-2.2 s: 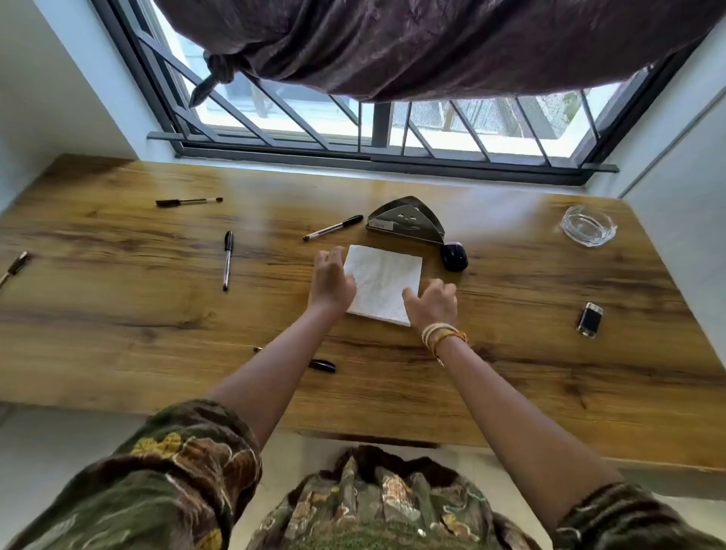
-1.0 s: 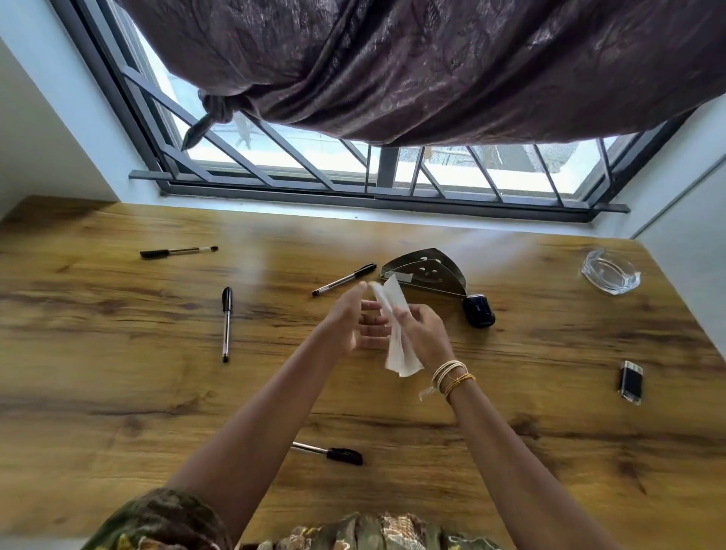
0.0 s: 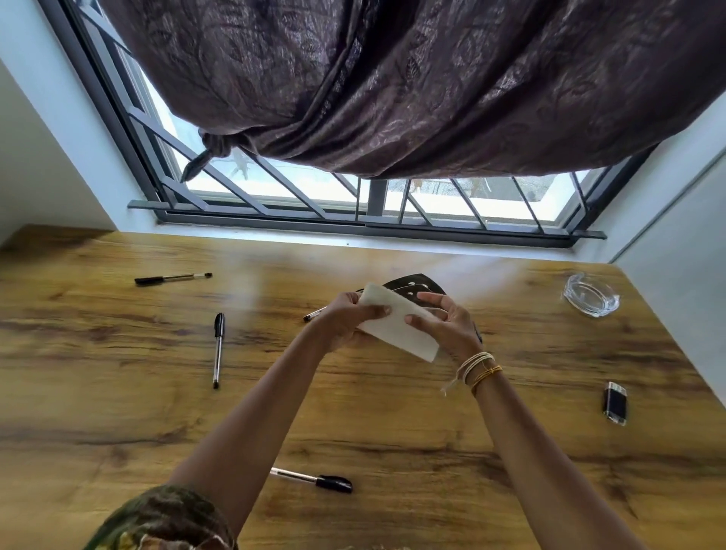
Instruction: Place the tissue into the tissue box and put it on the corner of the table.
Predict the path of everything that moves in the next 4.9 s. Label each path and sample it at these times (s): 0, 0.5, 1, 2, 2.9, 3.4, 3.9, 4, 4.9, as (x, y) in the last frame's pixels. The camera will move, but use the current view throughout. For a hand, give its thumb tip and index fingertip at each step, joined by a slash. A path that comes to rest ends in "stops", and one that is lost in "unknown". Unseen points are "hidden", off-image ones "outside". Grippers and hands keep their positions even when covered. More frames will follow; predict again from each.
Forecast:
white paper tissues: (398, 322) (420, 265) (419, 279) (417, 292) (340, 374) (174, 362) (11, 302) outside outside
metal smiley tissue holder: (415, 289) (415, 289) (415, 289) (414, 296) (344, 396) (175, 383) (17, 316) outside outside
left hand: (390, 314)/(383, 308) (401, 266)/(394, 255) (396, 282)/(397, 272) (394, 300)/(394, 288) (315, 393)/(311, 380) (135, 386)/(141, 387) outside outside outside
right hand: (404, 321)/(418, 300) (442, 270)/(445, 258) (439, 294)/(440, 286) (439, 313)/(445, 295) (369, 399)/(372, 386) (209, 368)/(210, 364) (62, 289)/(65, 294) (62, 292)/(76, 298) (72, 332)/(73, 310)

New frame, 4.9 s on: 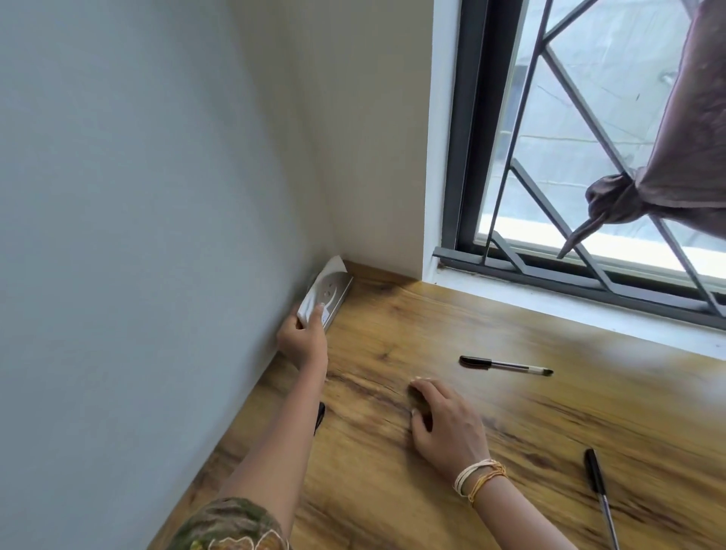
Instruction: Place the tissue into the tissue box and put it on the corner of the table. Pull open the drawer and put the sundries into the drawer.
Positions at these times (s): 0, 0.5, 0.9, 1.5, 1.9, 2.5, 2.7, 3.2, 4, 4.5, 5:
left hand: (322, 305)/(317, 320) (338, 325)/(294, 316) (410, 405)/(379, 374) outside outside outside outside outside unknown
right hand: (415, 417)/(411, 386) (410, 421)/(411, 383) (457, 453)/(446, 439) outside outside outside outside outside unknown

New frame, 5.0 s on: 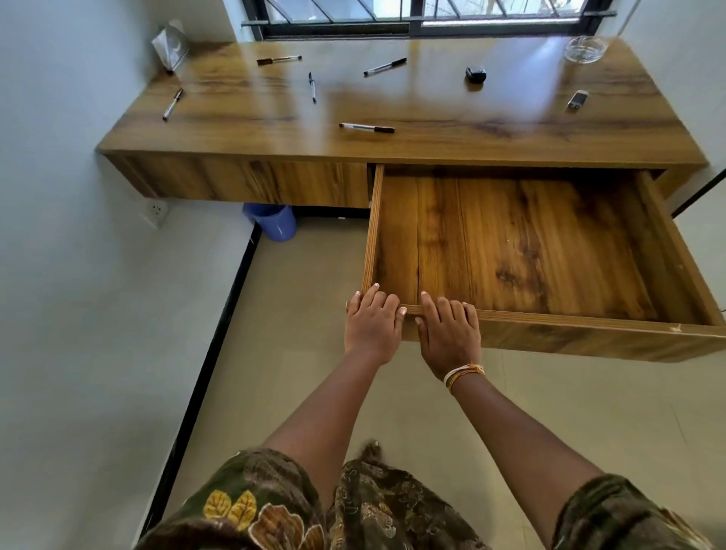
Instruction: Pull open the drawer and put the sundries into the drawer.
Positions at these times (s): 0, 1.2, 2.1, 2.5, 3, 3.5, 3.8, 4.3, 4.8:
wooden drawer: (533, 259) (461, 257) stops
black and silver lighter: (577, 100) (577, 100) (577, 100) (577, 100) (577, 100) (577, 100) (577, 100) (561, 92) (496, 103)
left hand: (398, 308)/(396, 310) (292, 252)/(282, 217) (273, 143)/(270, 117) (318, 110)/(319, 90) (381, 101)/(388, 87) (450, 98)/(451, 82) (455, 92)/(458, 75) (455, 92)/(458, 74) (441, 103)/(450, 86)
right hand: (424, 321)/(431, 301) (340, 242)/(355, 215) (302, 137)/(314, 116) (342, 106)/(354, 94) (401, 86)/(412, 80) (501, 78)/(516, 75) (532, 85)/(555, 75) (547, 96)/(556, 92) (492, 110)/(500, 94)

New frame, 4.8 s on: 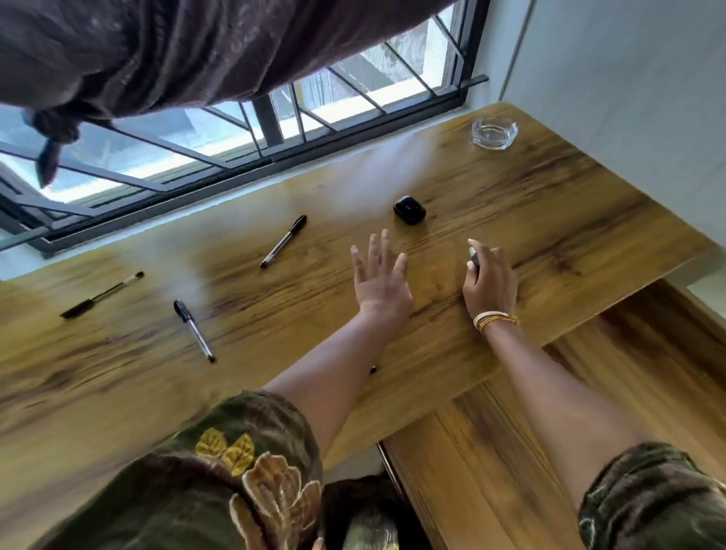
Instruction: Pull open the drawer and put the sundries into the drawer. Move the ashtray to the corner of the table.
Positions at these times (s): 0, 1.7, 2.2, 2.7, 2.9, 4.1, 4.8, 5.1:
black and silver lighter: (474, 259) (442, 443) (441, 439) (441, 439) (441, 439) (441, 439) (441, 439) hidden
clear glass ashtray: (493, 133) (493, 133) (493, 133) (493, 133) (493, 133) (470, 142) (298, 214) (131, 296)
left hand: (406, 286)/(402, 254) (373, 499)/(374, 437) (349, 453)/(344, 400) (361, 305)/(350, 272) (376, 262)/(365, 238) (383, 203)/(370, 181) (283, 227)/(287, 217) (113, 311)/(123, 294)
right hand: (475, 269)/(473, 245) (472, 482)/(479, 471) (451, 430)/(428, 424) (435, 284)/(422, 277) (444, 227)/(441, 222) (467, 154)/(469, 154) (308, 243)/(306, 223) (144, 277)/(150, 273)

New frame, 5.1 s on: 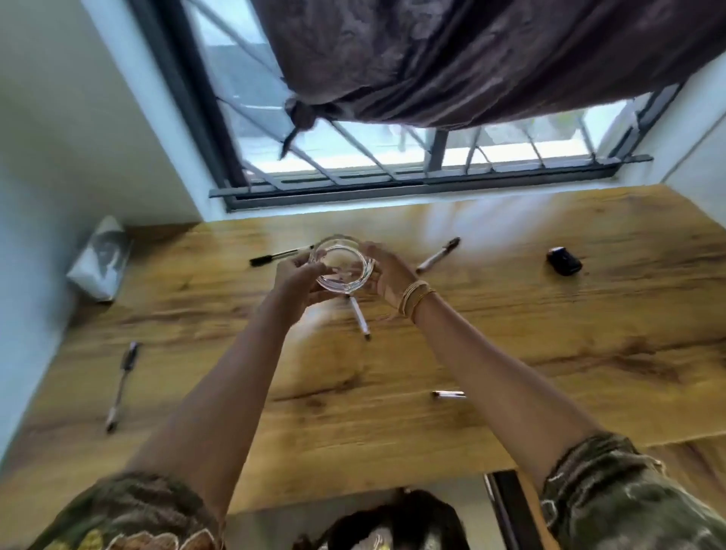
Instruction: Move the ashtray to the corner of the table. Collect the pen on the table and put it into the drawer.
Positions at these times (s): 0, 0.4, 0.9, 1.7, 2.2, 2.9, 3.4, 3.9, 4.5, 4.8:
clear glass ashtray: (340, 264) (142, 347) (88, 330) (144, 249) (157, 244) stops
black-capped ballpoint pen: (123, 386) (123, 386) (123, 386) (123, 386) (123, 386) (123, 377) (177, 351) (198, 323) (213, 313) (227, 330)
black-capped ballpoint pen: (281, 255) (281, 255) (281, 255) (281, 255) (281, 255) (281, 255) (281, 255) (286, 254) (268, 297) (249, 324)
left hand: (331, 272)/(333, 260) (135, 350)/(134, 334) (41, 366)/(56, 353) (91, 362)/(91, 344) (91, 363)/(91, 343) (117, 355)/(114, 360) (178, 338)/(176, 343) (193, 313)/(185, 306) (213, 304)/(216, 307) (233, 318)/(230, 321)
right hand: (354, 252)/(354, 250) (172, 334)/(167, 339) (118, 311)/(124, 323) (161, 245)/(181, 249) (175, 243)/(190, 249) (197, 343)/(196, 342) (219, 334)/(218, 335) (269, 249)/(267, 243) (255, 291)/(256, 291) (236, 317)/(240, 315)

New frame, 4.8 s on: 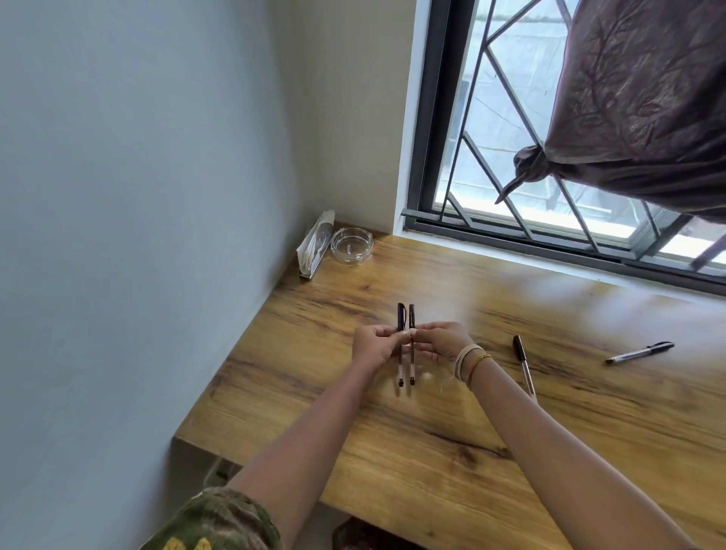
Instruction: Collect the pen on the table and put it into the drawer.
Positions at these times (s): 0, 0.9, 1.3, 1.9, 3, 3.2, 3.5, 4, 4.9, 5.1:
black-capped ballpoint pen: (400, 344) (422, 365) (424, 363) (439, 370) (491, 340) (488, 339) (478, 348) (448, 387) (516, 487) (526, 502)
black-capped ballpoint pen: (412, 344) (428, 365) (430, 363) (444, 370) (496, 340) (493, 339) (484, 347) (453, 388) (523, 489) (533, 504)
black-capped ballpoint pen: (525, 367) (525, 367) (518, 364) (450, 372) (504, 342) (501, 341) (490, 349) (459, 389) (533, 495) (543, 512)
black-capped ballpoint pen: (640, 353) (640, 353) (640, 353) (640, 353) (642, 347) (620, 335) (539, 343) (461, 383) (526, 473) (532, 486)
black-capped ballpoint pen: (673, 545) (673, 545) (673, 545) (673, 545) (673, 545) (673, 545) (673, 545) (673, 545) outside outside
left hand: (410, 336)/(403, 336) (431, 365)/(424, 357) (434, 363)/(426, 358) (451, 368)/(447, 365) (507, 340)/(497, 332) (503, 340)/(493, 332) (493, 348)/(479, 340) (467, 385)/(463, 380) (548, 490)/(518, 467) (558, 508)/(528, 485)
right hand: (408, 334)/(412, 333) (468, 352)/(466, 347) (512, 365)/(516, 360) (451, 366)/(451, 363) (615, 346)/(638, 348) (616, 351)/(624, 347) (541, 350)/(548, 339) (468, 405)/(467, 386) (656, 533)/(649, 519) (671, 543)/(661, 545)

